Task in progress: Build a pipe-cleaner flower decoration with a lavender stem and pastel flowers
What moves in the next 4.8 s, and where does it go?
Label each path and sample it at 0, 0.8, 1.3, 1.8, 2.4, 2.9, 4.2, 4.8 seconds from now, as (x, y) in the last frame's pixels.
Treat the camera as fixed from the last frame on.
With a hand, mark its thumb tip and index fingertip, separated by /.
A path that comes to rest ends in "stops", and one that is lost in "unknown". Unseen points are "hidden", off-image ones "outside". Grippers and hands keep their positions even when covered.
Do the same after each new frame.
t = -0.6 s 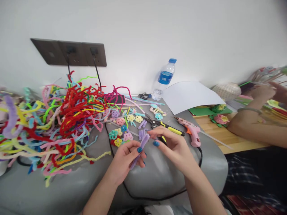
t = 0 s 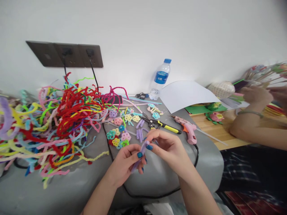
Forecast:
long folded lavender pipe cleaner: (140, 155) (140, 156) (141, 163) (143, 169) (141, 158) (141, 162) (142, 165) (150, 154)
left hand: (144, 151)/(144, 154) (147, 154)/(145, 152) (148, 155)/(150, 160) (147, 160)/(149, 165) (143, 155)/(140, 161) (144, 159)/(142, 168) (148, 157)/(150, 168) (140, 163)/(149, 165)
right hand: (146, 143)/(145, 143) (145, 141)/(146, 145) (144, 140)/(144, 144) (142, 145)/(144, 148) (141, 149)/(141, 151) (142, 153)/(146, 155) (149, 150)/(147, 156) (157, 142)/(155, 147)

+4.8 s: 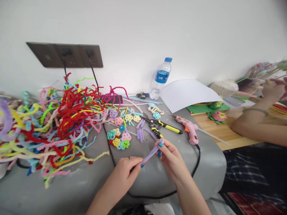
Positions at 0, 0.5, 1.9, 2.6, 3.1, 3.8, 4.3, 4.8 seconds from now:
yellow and black pliers: (159, 127) (159, 127) (159, 127) (159, 127) (159, 127) (159, 127) (163, 120) (162, 124)
long folded lavender pipe cleaner: (151, 154) (148, 152) (150, 163) (143, 155) (130, 145) (138, 158) stops
left hand: (141, 163)/(150, 165) (132, 159)/(137, 157) (137, 173)/(142, 176) (130, 164)/(132, 168) (117, 159)/(120, 163) (122, 165)/(124, 170) (122, 163)/(126, 167) (122, 163)/(126, 168)
right hand: (157, 143)/(155, 147) (159, 144)/(157, 146) (149, 154)/(156, 156) (144, 146)/(148, 147) (145, 138)/(147, 136) (150, 130)/(148, 129) (152, 124)/(148, 124) (144, 136)/(137, 134)

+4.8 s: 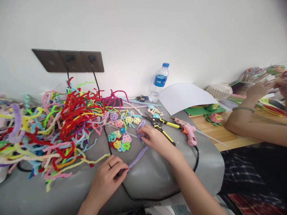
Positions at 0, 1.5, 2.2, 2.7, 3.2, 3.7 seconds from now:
long folded lavender pipe cleaner: (138, 158) (137, 154) (139, 150) (139, 153) (138, 157) (138, 157)
short lavender pipe cleaner piece: (139, 137) (141, 143) stops
left hand: (123, 165)/(127, 170) (128, 166)/(134, 164) (131, 162)/(141, 155) (130, 163)/(141, 160) (130, 166)/(139, 158) (131, 167)/(140, 158)
right hand: (144, 138)/(138, 136) (147, 144)/(143, 145) (147, 144)/(142, 146) (147, 145)/(143, 147) stops

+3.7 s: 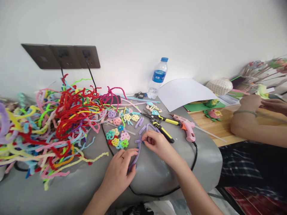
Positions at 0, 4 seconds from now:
long folded lavender pipe cleaner: (136, 154) (139, 145)
short lavender pipe cleaner piece: (139, 141) (138, 129)
left hand: (129, 164)/(138, 155) (130, 156)/(137, 154)
right hand: (146, 141)/(143, 144) (187, 126)/(191, 129)

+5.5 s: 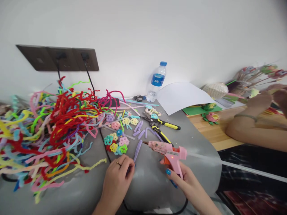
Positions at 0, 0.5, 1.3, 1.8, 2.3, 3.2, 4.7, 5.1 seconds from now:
pink hot glue gun: (170, 153) (165, 153) (165, 154) (164, 156) (164, 156) (164, 161) (191, 128) (189, 127)
right hand: (167, 167)/(161, 168) (167, 163)/(162, 172) (165, 163)/(172, 181) (164, 166)/(171, 184) (165, 167)/(172, 184) (163, 172)/(173, 189) (189, 124)/(193, 139) (188, 128)/(194, 138)

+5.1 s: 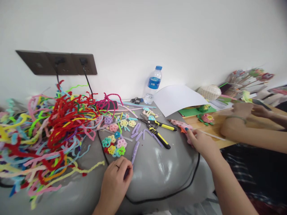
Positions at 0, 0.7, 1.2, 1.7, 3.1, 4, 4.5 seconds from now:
short lavender pipe cleaner piece: (135, 135) (134, 135) (137, 130) (142, 143) (136, 148) stops
right hand: (184, 130)/(190, 139) (140, 132)/(137, 135) (143, 128)/(141, 131) (146, 144)/(145, 143) (142, 146)/(139, 149) stops

